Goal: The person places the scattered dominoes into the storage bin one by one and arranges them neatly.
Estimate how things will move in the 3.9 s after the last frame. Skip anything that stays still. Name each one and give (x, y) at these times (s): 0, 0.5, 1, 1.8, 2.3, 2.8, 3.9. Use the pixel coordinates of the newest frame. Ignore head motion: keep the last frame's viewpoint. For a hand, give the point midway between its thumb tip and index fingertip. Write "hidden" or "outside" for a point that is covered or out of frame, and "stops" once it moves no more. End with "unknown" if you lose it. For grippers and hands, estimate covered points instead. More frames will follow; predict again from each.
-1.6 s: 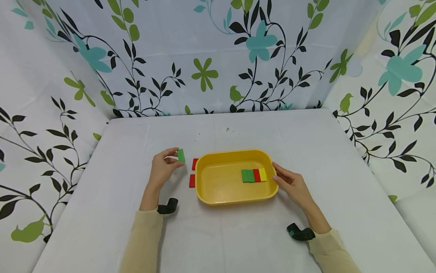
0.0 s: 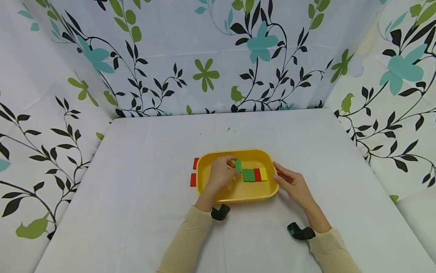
green domino: (238, 165) (238, 172) (239, 174) stops
left hand: (235, 166) (234, 172) (234, 173) (234, 173) (237, 167) (205, 145) (189, 160)

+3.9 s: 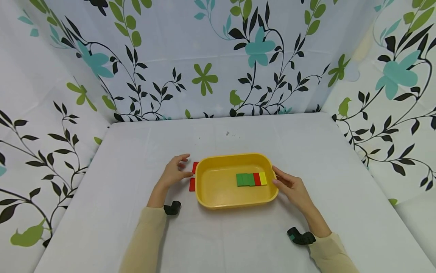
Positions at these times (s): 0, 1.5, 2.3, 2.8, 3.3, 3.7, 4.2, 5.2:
red domino: (195, 168) (195, 167) (191, 163) (183, 153) (204, 156) (220, 164) (232, 172) (233, 179)
left hand: (188, 164) (192, 167) (188, 162) (181, 153) (200, 156) (217, 164) (228, 172) (228, 178)

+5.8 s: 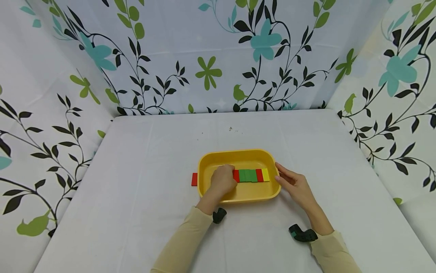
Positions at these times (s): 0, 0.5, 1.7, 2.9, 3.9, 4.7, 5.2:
red domino: (195, 180) (195, 180) (195, 180) (195, 179) (187, 169) (199, 161) (226, 167)
left hand: (231, 174) (236, 162) (191, 172) (192, 179) (184, 168) (197, 160) (224, 167)

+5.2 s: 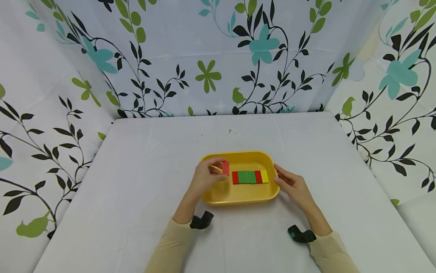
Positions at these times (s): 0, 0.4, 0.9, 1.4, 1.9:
red domino: (225, 168) (230, 171) (229, 175) stops
left hand: (223, 168) (227, 171) (226, 176) stops

